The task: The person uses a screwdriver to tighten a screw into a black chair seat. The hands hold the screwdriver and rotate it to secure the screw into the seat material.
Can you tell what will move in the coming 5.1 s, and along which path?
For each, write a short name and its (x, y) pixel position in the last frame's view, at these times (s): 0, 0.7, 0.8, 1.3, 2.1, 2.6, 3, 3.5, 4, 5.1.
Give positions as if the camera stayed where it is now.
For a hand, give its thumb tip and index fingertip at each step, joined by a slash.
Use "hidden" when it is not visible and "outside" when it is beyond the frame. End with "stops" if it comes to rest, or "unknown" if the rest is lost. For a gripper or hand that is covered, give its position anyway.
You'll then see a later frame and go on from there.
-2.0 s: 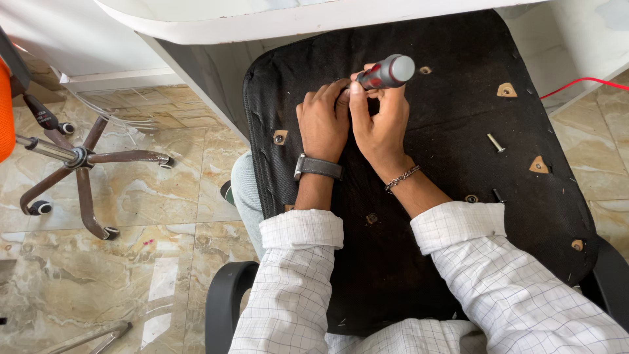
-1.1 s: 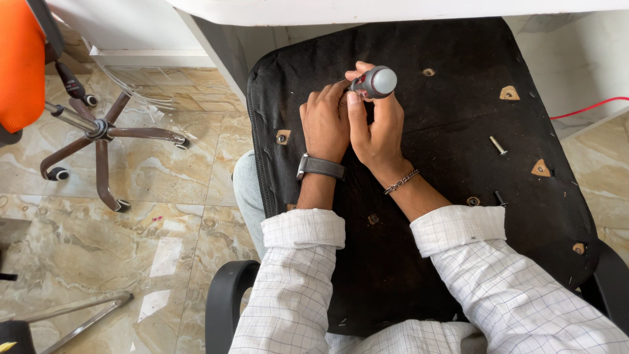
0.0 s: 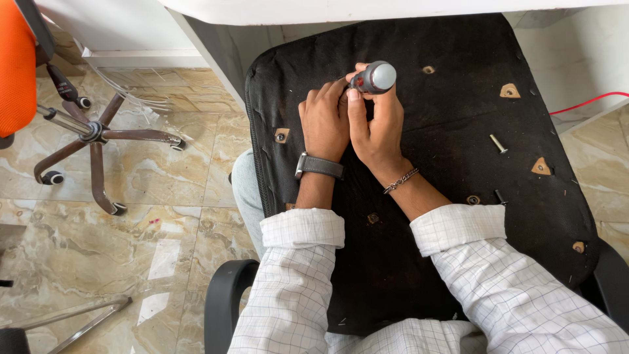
gray and red screwdriver: (371, 80) (380, 78) (380, 76) (374, 73) (384, 75) (383, 73) (384, 76) (387, 75) (380, 70) (381, 74)

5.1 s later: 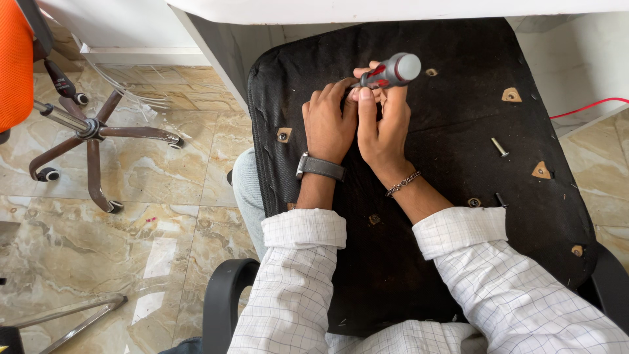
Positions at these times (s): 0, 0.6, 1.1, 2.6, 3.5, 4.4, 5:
gray and red screwdriver: (384, 75) (388, 81) (378, 84) (379, 86) (385, 92) (392, 95) (387, 90)
right hand: (364, 89)/(370, 70) (365, 91)/(370, 71) (362, 94)/(367, 73) (358, 94)/(370, 66) (357, 97)/(365, 84) (369, 99)/(374, 69) (358, 98)/(371, 78)

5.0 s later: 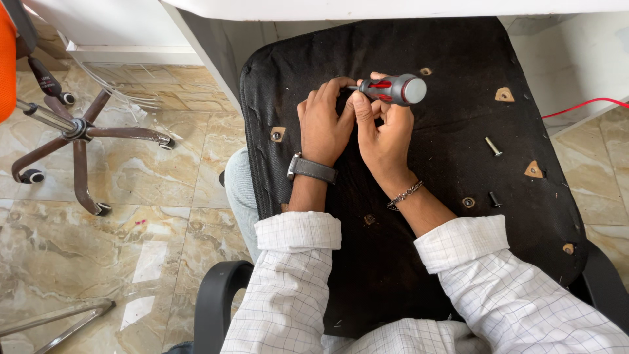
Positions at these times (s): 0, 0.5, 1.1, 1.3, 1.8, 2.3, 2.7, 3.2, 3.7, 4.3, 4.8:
gray and red screwdriver: (385, 89) (379, 88) (386, 91) (383, 95) (386, 91) (384, 90) (386, 97) (381, 89) (372, 89) (386, 95) (381, 109)

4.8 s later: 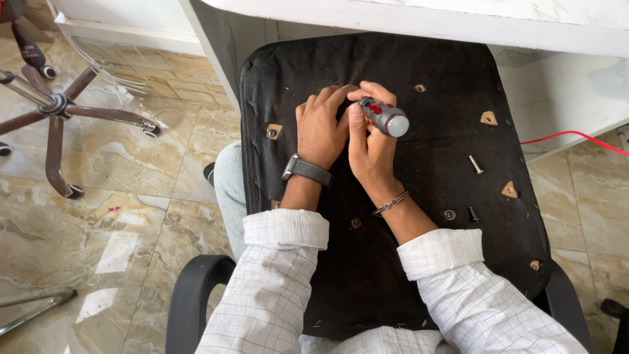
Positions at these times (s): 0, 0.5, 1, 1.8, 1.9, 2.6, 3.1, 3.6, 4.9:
gray and red screwdriver: (378, 115) (365, 104) (358, 64) (389, 71) (402, 58) (395, 48) (401, 65) (400, 68) (403, 54)
left hand: (357, 106)/(354, 89) (352, 101)/(349, 90) (352, 108)/(352, 107) (349, 92)/(345, 93) (353, 92)/(347, 89) (359, 98)/(347, 89) (355, 95)/(351, 88) (354, 93)/(350, 86) (354, 88)/(352, 85)
right hand: (353, 107)/(362, 85) (350, 106)/(347, 95) (354, 94)/(349, 93) (359, 78)/(356, 83) (366, 70)/(360, 74) (365, 71)/(358, 85) (362, 75)/(355, 82) (364, 75)/(357, 83) (369, 71)/(362, 57)

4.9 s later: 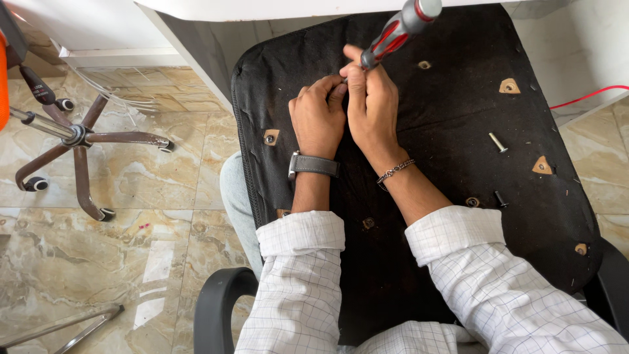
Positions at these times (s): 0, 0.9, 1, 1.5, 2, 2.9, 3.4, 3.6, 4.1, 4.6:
gray and red screwdriver: (387, 40) (366, 27) (364, 28) (349, 31) (350, 34) (382, 33) (350, 38) (369, 36) (383, 36) (379, 38)
left hand: (344, 84)/(343, 80) (345, 81)/(339, 71) (344, 81)/(339, 70) (336, 86)/(331, 63) (338, 86)/(335, 68) (343, 82)/(342, 64) (344, 83)/(344, 82) (345, 81)/(344, 72) (342, 81)/(335, 70) (344, 84)/(334, 67)
right hand: (352, 65)/(345, 51) (341, 64)/(342, 68) (340, 67)/(339, 70) (334, 71)/(337, 72) (334, 73)/(338, 76) (346, 65)/(339, 60) (337, 71)/(337, 70) (343, 66)/(339, 62) (350, 66)/(341, 58) (341, 69)/(341, 74)

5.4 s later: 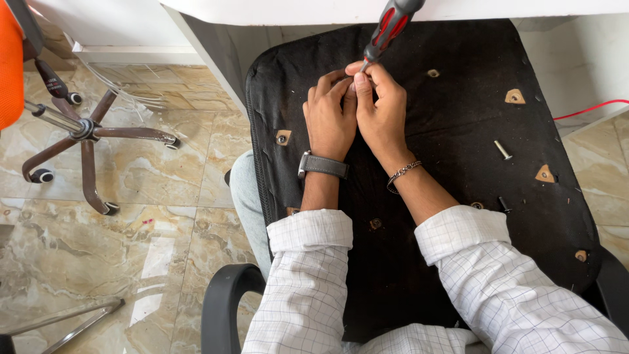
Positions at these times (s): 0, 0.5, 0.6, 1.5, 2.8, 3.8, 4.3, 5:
gray and red screwdriver: (387, 31) (368, 49) (362, 54) (383, 58) (395, 36) (381, 33) (372, 56) (374, 70)

